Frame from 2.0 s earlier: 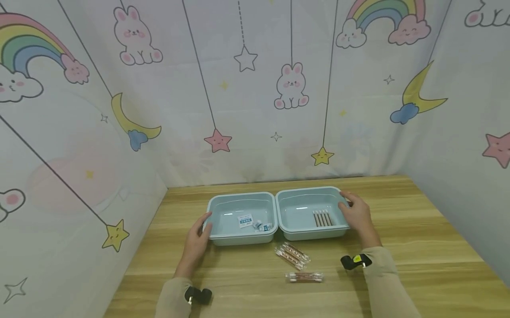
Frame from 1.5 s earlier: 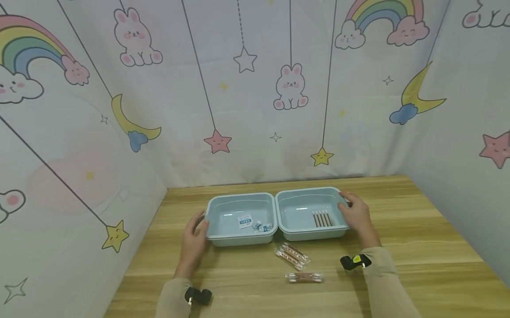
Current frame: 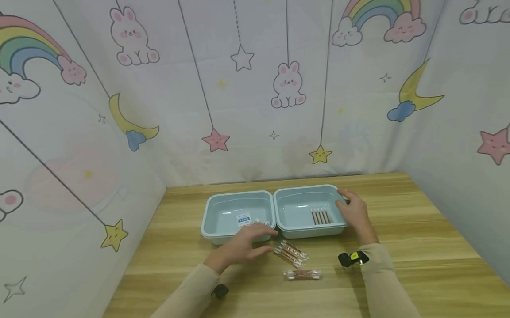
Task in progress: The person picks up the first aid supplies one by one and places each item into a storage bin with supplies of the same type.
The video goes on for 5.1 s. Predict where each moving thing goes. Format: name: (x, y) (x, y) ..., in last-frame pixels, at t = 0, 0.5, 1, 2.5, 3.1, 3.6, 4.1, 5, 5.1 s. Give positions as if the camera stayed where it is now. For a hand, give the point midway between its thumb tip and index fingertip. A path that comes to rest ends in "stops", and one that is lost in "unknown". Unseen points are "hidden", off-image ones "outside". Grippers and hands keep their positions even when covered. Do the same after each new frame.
small bunch of wrapped cotton swabs: (303, 275) (303, 275) (303, 275) (303, 275) (304, 274) (304, 275) (304, 276) (301, 253) (301, 253)
left hand: (270, 240) (282, 247) (288, 251) (291, 270) (290, 275) (290, 275) (288, 274) (289, 253) (289, 252)

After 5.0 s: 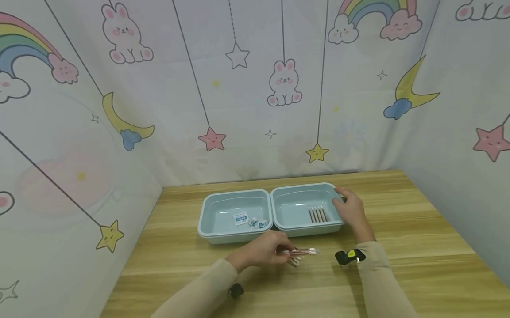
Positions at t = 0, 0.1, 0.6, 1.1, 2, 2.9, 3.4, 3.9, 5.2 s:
small bunch of wrapped cotton swabs: (298, 252) (298, 252) (298, 247) (296, 236) (292, 227) (293, 225) (294, 224) (295, 222) (294, 219)
left hand: (286, 252) (286, 251) (285, 248) (282, 239) (282, 230) (283, 229) (284, 227) (284, 225) (287, 224)

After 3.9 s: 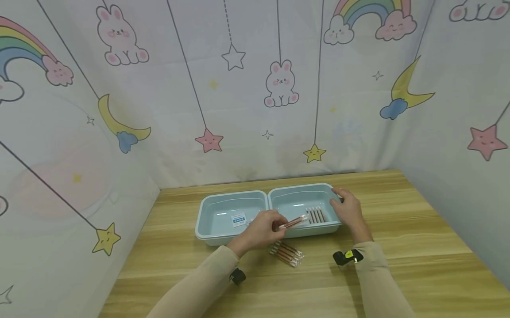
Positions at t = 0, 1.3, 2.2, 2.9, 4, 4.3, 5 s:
left hand: (282, 226) (285, 225) (286, 245) (287, 249) (286, 248) (285, 250) (280, 253)

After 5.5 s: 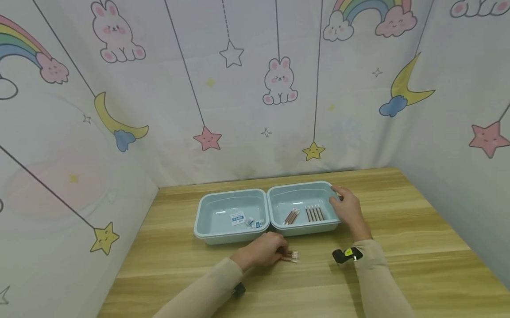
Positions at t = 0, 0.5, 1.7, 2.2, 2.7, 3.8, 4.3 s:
larger bunch of wrapped cotton swabs: (287, 254) (286, 253) (291, 235) (288, 223) (288, 213) (290, 217) (290, 217)
left hand: (278, 253) (277, 251) (283, 234) (282, 221) (281, 210) stops

